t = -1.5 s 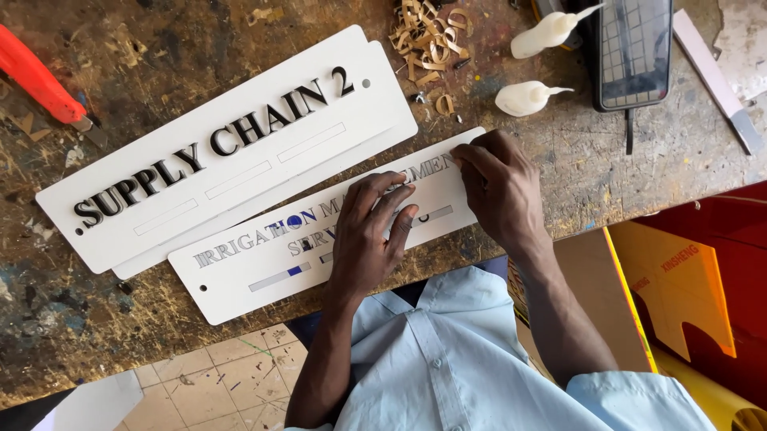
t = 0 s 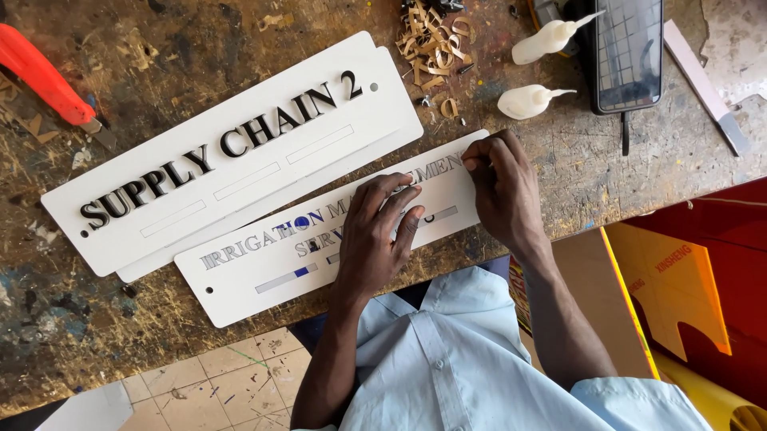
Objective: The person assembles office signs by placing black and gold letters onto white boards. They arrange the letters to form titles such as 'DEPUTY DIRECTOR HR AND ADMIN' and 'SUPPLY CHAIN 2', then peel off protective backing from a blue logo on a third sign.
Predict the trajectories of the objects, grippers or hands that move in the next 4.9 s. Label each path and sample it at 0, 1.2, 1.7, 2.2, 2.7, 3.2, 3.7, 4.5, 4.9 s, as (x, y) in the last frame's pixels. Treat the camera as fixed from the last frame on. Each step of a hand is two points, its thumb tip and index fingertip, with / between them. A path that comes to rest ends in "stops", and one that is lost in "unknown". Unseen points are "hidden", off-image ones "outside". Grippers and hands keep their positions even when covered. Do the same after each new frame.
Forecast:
right hand: (471, 155)/(468, 158) (523, 169)/(521, 171) (557, 152)/(537, 152) (456, 161)/(449, 154) (453, 164)/(443, 165) (454, 164)/(445, 159) (450, 172)/(440, 173) (441, 164)/(441, 164) (494, 161)/(488, 163)

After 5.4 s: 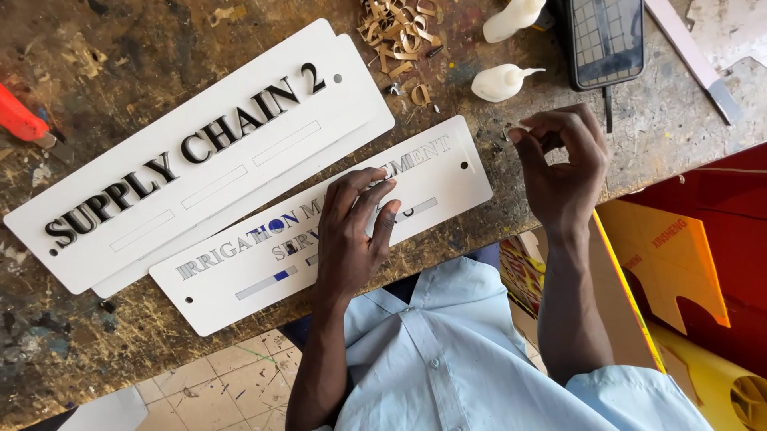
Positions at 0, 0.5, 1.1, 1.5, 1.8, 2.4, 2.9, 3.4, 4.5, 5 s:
right hand: (513, 122)/(522, 121) (552, 113)/(540, 107) (457, 159)/(452, 149) (421, 161)/(410, 164) (419, 160)/(404, 162) (419, 159)/(411, 160) (472, 146)/(465, 147) (510, 138)/(521, 144) (408, 156)/(408, 164) (401, 164)/(397, 169)

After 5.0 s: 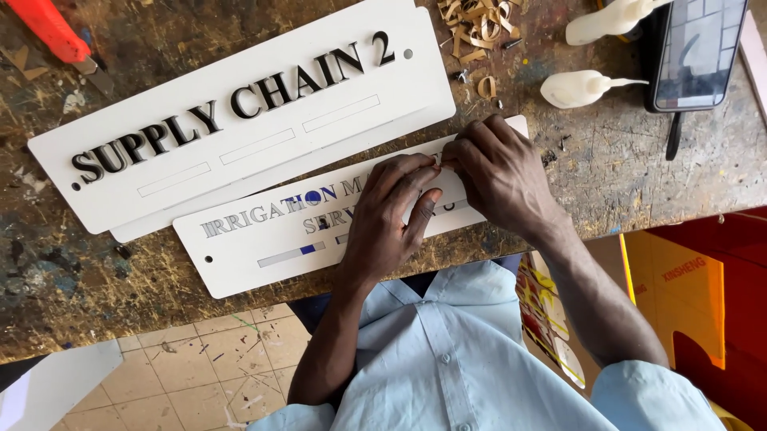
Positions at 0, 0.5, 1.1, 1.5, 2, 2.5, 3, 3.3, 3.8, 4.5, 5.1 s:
right hand: (453, 153)/(448, 158) (493, 148)/(489, 152) (589, 134)/(585, 135) (572, 139)/(572, 135) (457, 147)/(465, 147) (461, 155)/(459, 154) (575, 141)/(567, 141) (575, 140)/(584, 142) (465, 147)/(463, 152) stops

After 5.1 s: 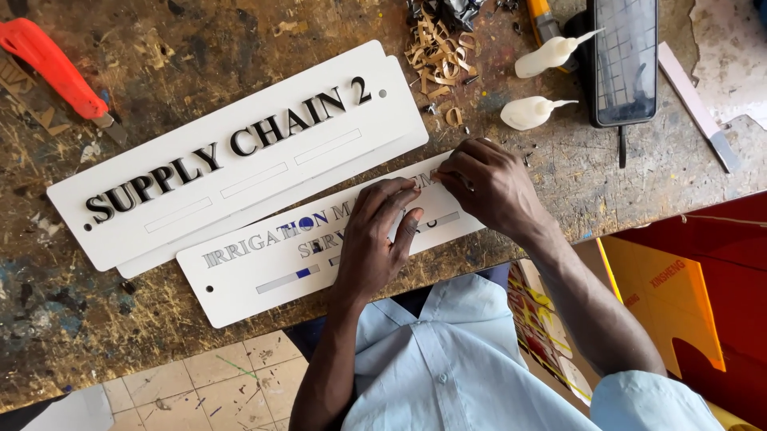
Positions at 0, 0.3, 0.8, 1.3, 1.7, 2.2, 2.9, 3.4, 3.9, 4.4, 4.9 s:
tiny scrap of peeled letter film: hidden hidden hidden hidden hidden hidden (443, 176) (443, 181) (458, 190) (442, 198) (525, 163)
left hand: (419, 211)/(420, 194) (418, 211)/(420, 194) (419, 211)/(420, 194) (420, 212)/(420, 195) (418, 212)/(420, 193) (424, 213)/(425, 196) (419, 211)/(420, 194) (416, 184)/(430, 184) (407, 179)/(420, 176) (424, 191)/(457, 189) (410, 186)/(423, 181)
right hand: (440, 174)/(442, 172) (441, 173)/(442, 172) (440, 172)/(442, 170) (439, 171)/(439, 169) (446, 166)/(444, 169) (512, 179)/(513, 167) (444, 168)/(445, 172) (446, 172)/(446, 181) (464, 178)/(460, 181) (446, 197)/(444, 190) (531, 159)/(525, 154)

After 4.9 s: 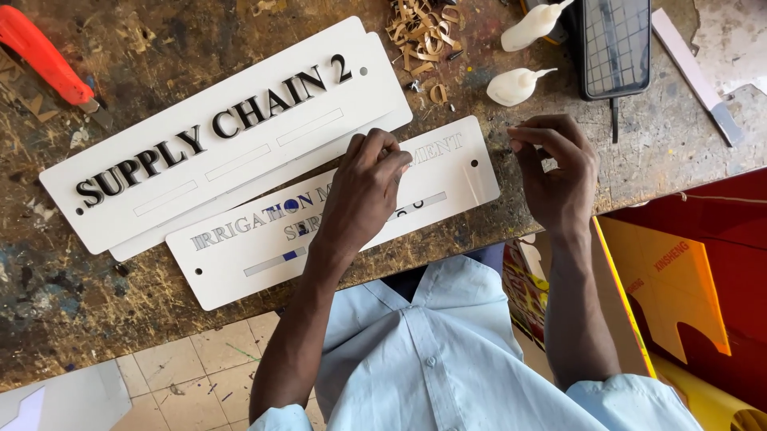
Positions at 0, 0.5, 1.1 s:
left hand: (395, 168)/(409, 162) (405, 163)/(404, 171) (377, 173)/(385, 169)
right hand: (517, 136)/(510, 131) (526, 135)/(531, 121) (452, 160)/(441, 159)

